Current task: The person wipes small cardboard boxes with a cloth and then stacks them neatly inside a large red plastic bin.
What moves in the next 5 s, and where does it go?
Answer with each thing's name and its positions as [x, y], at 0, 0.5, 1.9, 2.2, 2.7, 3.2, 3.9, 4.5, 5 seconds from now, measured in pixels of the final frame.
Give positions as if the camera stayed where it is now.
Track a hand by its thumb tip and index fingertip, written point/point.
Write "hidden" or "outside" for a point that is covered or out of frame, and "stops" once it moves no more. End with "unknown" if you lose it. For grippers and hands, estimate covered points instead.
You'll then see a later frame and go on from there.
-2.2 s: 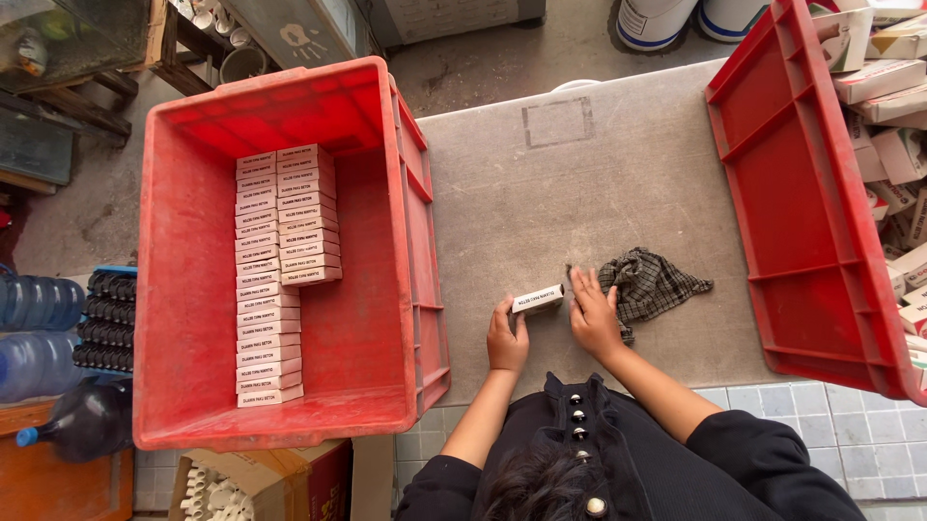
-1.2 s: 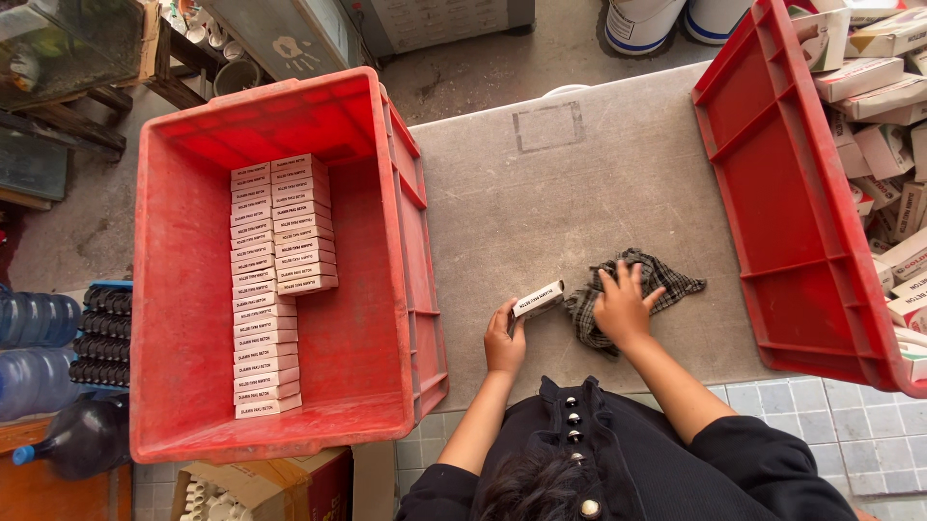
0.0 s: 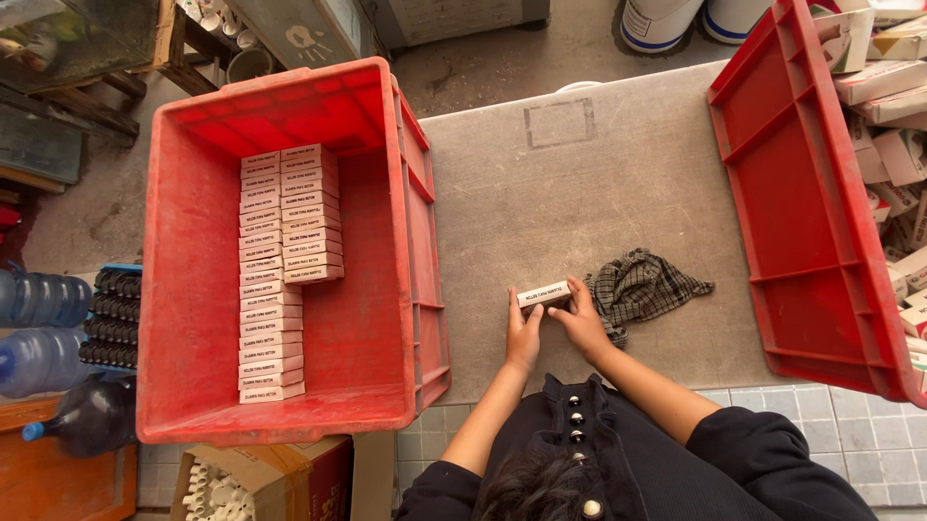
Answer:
small white cardboard box: [543, 295] [447, 248] [302, 288] stops
left hand: [542, 305]/[509, 286] [434, 278]/[398, 248] [268, 283]/[281, 287] [267, 279]/[285, 286] [270, 276]/[289, 286] [262, 278]/[288, 291] [282, 197]/[304, 212] outside outside
right hand: [545, 310]/[568, 274] [468, 297]/[482, 225] [301, 278]/[328, 266] [297, 269]/[321, 262] [298, 257]/[314, 258] [298, 240]/[303, 247] [405, 189]/[410, 198] outside outside

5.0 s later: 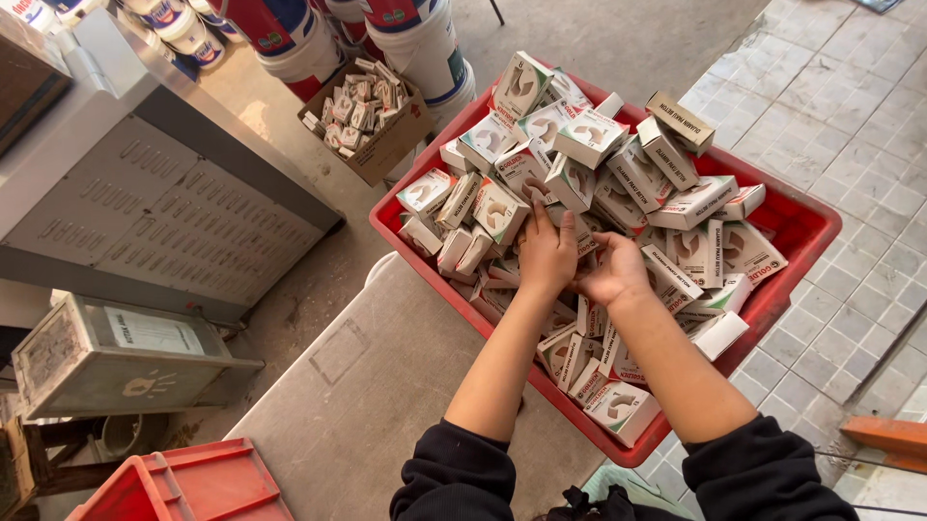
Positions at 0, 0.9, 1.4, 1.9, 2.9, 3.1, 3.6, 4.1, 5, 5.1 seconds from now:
small white cardboard box: [577, 236] [454, 370] outside outside outside outside outside outside outside outside
dark checkered cloth: [480, 463] [480, 463] [480, 463] [487, 438] [476, 444] [480, 447] [476, 454] [481, 445] stops
left hand: [573, 212]/[537, 204] [446, 416]/[424, 384] outside outside outside outside outside outside outside outside
right hand: [592, 232]/[592, 240] [488, 406]/[493, 349] outside [477, 481]/[459, 482] outside outside outside outside [439, 517]/[416, 485] [433, 515]/[406, 485]

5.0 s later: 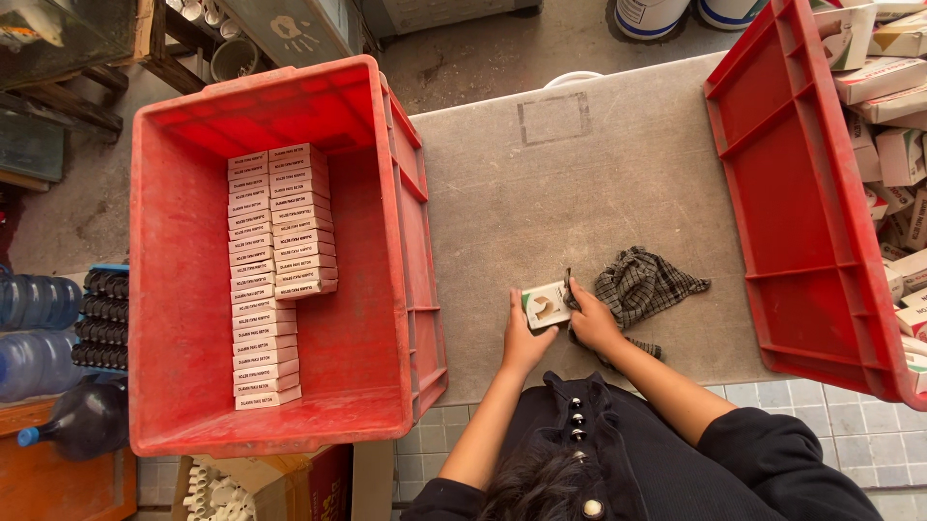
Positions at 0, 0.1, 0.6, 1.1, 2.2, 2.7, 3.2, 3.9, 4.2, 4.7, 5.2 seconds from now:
small white cardboard box: [546, 304] [539, 292] [544, 290] [548, 285] [558, 284] [557, 285] [557, 286] [541, 289] stops
left hand: [561, 335]/[510, 288] [554, 321]/[510, 277] [538, 319]/[517, 288] [542, 324]/[522, 284] [552, 326]/[531, 285] [551, 323]/[535, 284] [551, 329]/[533, 285] [545, 327]/[528, 301] [539, 321]/[515, 273] stops
right hand: [572, 314]/[562, 277] [573, 308]/[561, 270] [587, 307]/[561, 276] [542, 317]/[515, 293] [551, 316]/[527, 288] [583, 301]/[562, 266] [590, 306]/[561, 263] [595, 300]/[572, 275] [562, 330]/[533, 299] [560, 338]/[528, 301] [583, 333]/[534, 313]

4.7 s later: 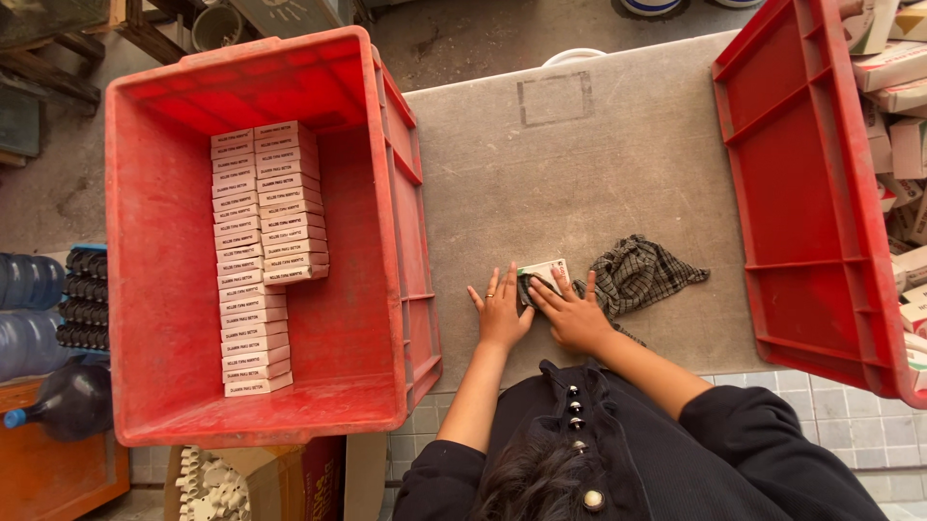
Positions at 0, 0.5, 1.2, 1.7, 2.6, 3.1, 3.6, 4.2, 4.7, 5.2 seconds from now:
left hand: [536, 315]/[515, 265] [532, 314]/[516, 263] [532, 314]/[509, 259] [537, 315]/[508, 259] [538, 315]/[508, 261] [547, 306]/[501, 262] [536, 307]/[518, 274] [542, 320]/[531, 293] [540, 322]/[528, 291] [533, 301]/[525, 281]
right hand: [557, 329]/[525, 291] [581, 324]/[531, 303] [567, 318]/[533, 282] [571, 340]/[551, 293] [563, 312]/[540, 274] [578, 298]/[567, 259] [589, 296]/[561, 263] [548, 320]/[515, 292] [557, 302]/[528, 280] [567, 310]/[532, 283]

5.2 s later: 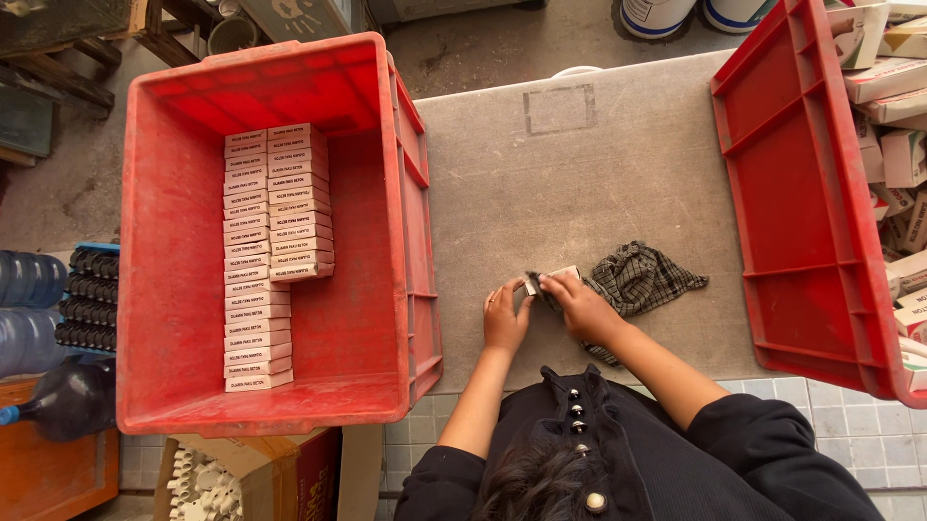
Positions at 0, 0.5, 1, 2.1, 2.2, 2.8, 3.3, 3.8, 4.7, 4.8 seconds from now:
small white cardboard box: [552, 281] [551, 279] [553, 279] [550, 279] [551, 280] [546, 298] [547, 295] [546, 296] [528, 289] [526, 290]
left hand: [535, 299]/[528, 280] [536, 298]/[531, 278] [532, 297]/[527, 279] [532, 300]/[526, 282] [537, 301]/[530, 284] [543, 332]/[534, 289] [541, 332]/[523, 285] [536, 331]/[520, 284] [543, 313]/[490, 289] [526, 297]/[490, 298]
right hand: [568, 308]/[534, 281] [562, 306]/[533, 274] [550, 317]/[519, 285] [567, 302]/[540, 274] [593, 298]/[568, 264] [576, 316]/[541, 295] [575, 343]/[528, 314] [560, 344]/[516, 320] [567, 290]/[554, 268] [543, 287]/[544, 259]

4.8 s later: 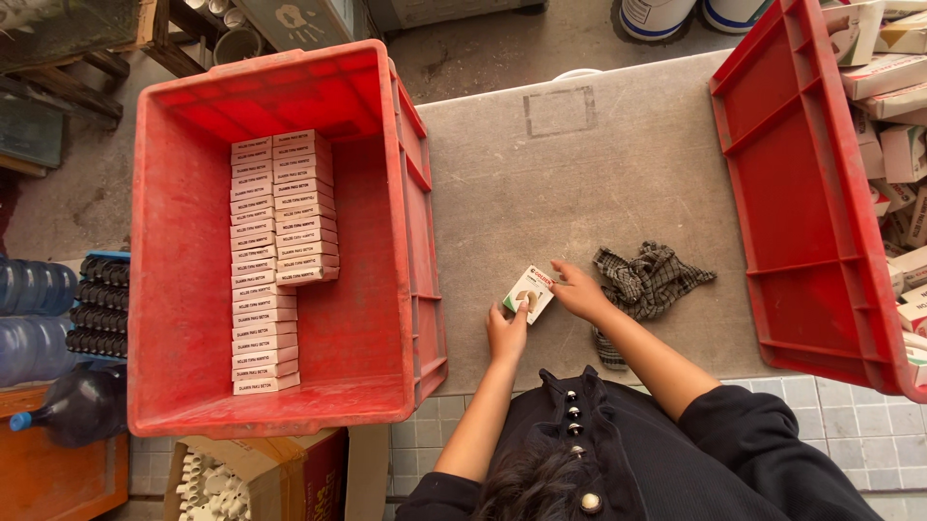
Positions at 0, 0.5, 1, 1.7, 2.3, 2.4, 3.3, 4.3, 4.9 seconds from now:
small white cardboard box: [529, 294] [518, 252] [267, 279] [264, 298] [265, 293] [266, 293] [256, 298] [262, 285] hidden
left hand: [529, 301]/[493, 301] [533, 298]/[499, 260] [303, 293]/[263, 285] [257, 275]/[283, 291] [290, 295]/[273, 292] [286, 293]/[268, 273] [305, 314]/[299, 266] [425, 270]/[429, 217] [883, 290]/[902, 227]
right hand: [545, 290]/[546, 263] [558, 261]/[562, 240] [327, 297]/[337, 255] [294, 289]/[313, 279] [302, 281]/[310, 279] [301, 265]/[325, 267] [275, 241]/[284, 247] [496, 237]/[469, 227] [919, 254]/[890, 227]

